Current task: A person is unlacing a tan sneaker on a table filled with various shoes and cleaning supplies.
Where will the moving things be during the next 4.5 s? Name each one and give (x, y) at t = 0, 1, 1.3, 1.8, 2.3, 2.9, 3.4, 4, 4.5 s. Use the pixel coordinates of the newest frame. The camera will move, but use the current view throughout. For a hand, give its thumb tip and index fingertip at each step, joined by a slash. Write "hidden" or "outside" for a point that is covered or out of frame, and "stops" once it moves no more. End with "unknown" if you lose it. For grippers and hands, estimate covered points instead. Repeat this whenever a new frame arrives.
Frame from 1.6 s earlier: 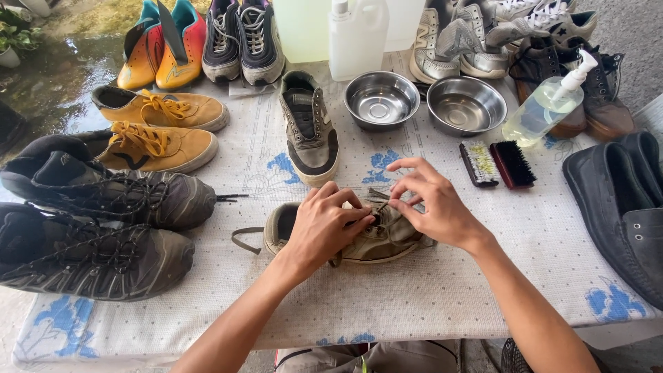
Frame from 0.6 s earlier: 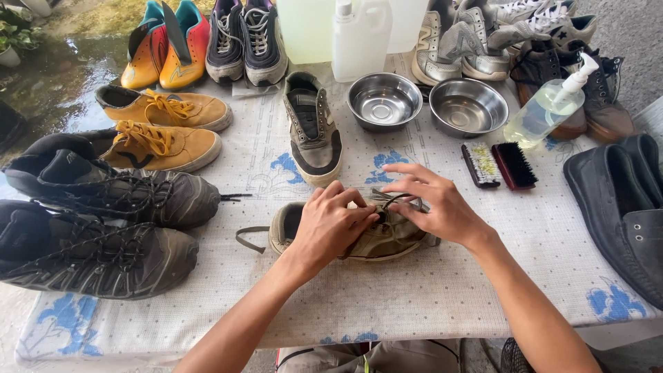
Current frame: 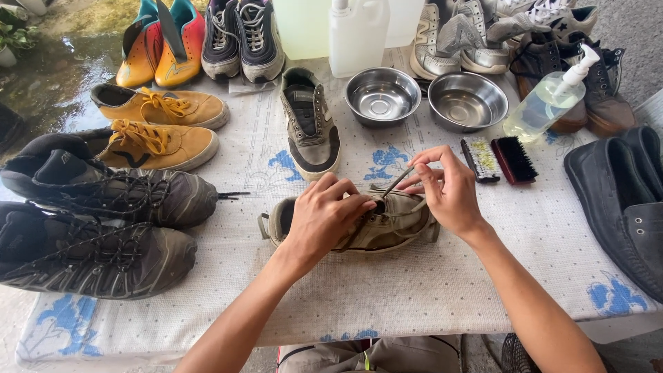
olive shoelace: (394, 190) (394, 186) (383, 204) (389, 190) (385, 196) (399, 187) (382, 209) (422, 186) (392, 208)
left hand: (374, 201)/(366, 201) (367, 201)/(365, 201) (368, 207)/(366, 207) (369, 204)/(366, 201) (366, 203)/(362, 202) (367, 209)/(365, 208) (369, 207)/(366, 207) (369, 207)/(366, 207) (380, 226)/(364, 223)
right hand: (420, 166)/(417, 167) (414, 170)/(416, 167) (379, 201)/(380, 197) (398, 176)/(399, 176) (383, 199)/(379, 184) (420, 167)/(419, 171) (379, 201)/(377, 198) (432, 161)/(431, 166) (386, 243)/(399, 218)

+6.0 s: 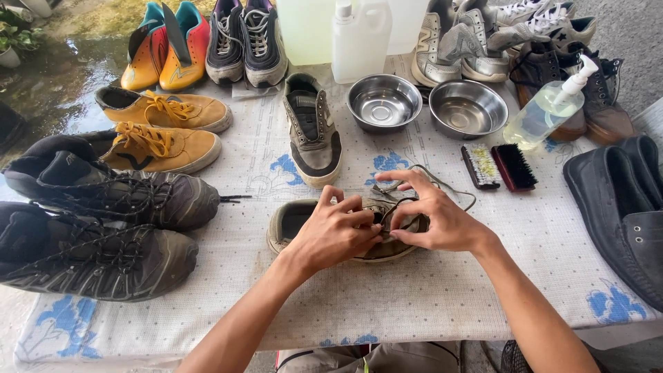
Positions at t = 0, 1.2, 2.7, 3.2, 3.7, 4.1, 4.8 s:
tan sneaker with brown toe trim: (348, 231) (349, 231) (351, 226) (352, 224) (332, 216) stops
olive shoelace: (396, 207) (394, 204) (398, 196) (416, 195) (407, 189) (418, 182) (411, 188)
left hand: (377, 233)/(369, 234) (378, 232)/(368, 230) (382, 225)/(371, 225) (378, 228)/(373, 217) (355, 220)/(354, 215) stops
right hand: (390, 238)/(395, 233) (387, 238)/(392, 234) (384, 224)/(387, 219) (452, 172)/(452, 169) (437, 166)/(438, 165) (368, 220)/(366, 212) (450, 161)/(452, 166)

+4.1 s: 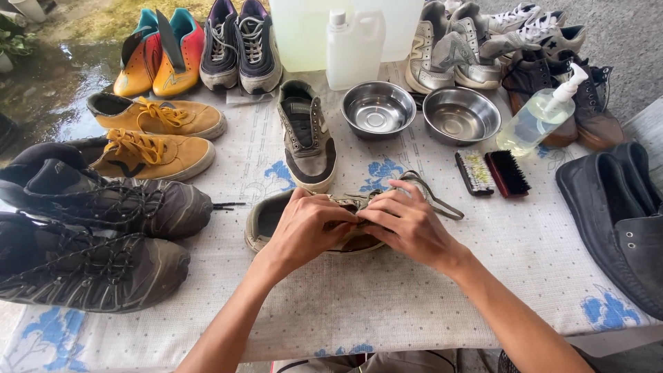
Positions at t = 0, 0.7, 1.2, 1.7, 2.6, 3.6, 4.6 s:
olive shoelace: (412, 189) (405, 194) (423, 189) (424, 196) (390, 161) (408, 180) (370, 137)
left hand: (351, 228)/(352, 227) (347, 228)/(353, 223) (355, 235)/(355, 226) (352, 244)/(354, 234) (354, 135)/(383, 151) (250, 69)/(266, 58) (359, 100)/(383, 60)
right hand: (362, 228)/(360, 219) (444, 168)/(446, 173) (367, 225)/(368, 224) (452, 165)/(443, 169) (381, 164)/(391, 175) (479, 212)/(477, 222) (352, 146)/(367, 174)

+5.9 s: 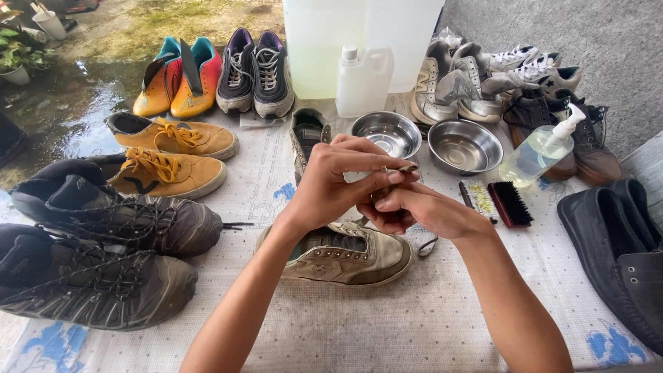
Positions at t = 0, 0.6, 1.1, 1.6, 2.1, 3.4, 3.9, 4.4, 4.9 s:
olive shoelace: (394, 184) (369, 161) (365, 148) (377, 191) (402, 184) (367, 155) (391, 174) (370, 148) (372, 148)
left hand: (397, 178)/(405, 161) (299, 90)/(327, 102) (190, 71)/(212, 82) (345, 173)/(344, 139) (408, 210)/(376, 155) (326, 126)/(347, 118) (389, 188)/(400, 130) (349, 125)/(367, 135) (364, 137)/(381, 117)
right hand: (377, 209)/(371, 225) (394, 156)/(399, 188) (507, 147)/(478, 115) (387, 195)/(376, 157) (420, 121)/(403, 129) (380, 145)/(368, 181) (385, 161)/(398, 191) (372, 160)/(373, 178) (377, 147)/(361, 159)

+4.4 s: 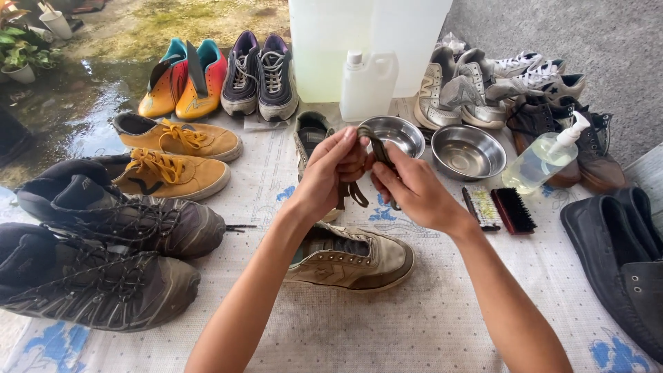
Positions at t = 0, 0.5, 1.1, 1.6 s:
olive shoelace: (371, 153) (374, 154) (350, 160) (351, 173)
left hand: (351, 130)/(368, 140) (366, 143)/(383, 122) (344, 136)/(356, 147) (346, 133)/(365, 135)
right hand: (374, 165)/(374, 182) (379, 152)/(362, 163) (358, 167)/(354, 196) (350, 173)/(356, 192)

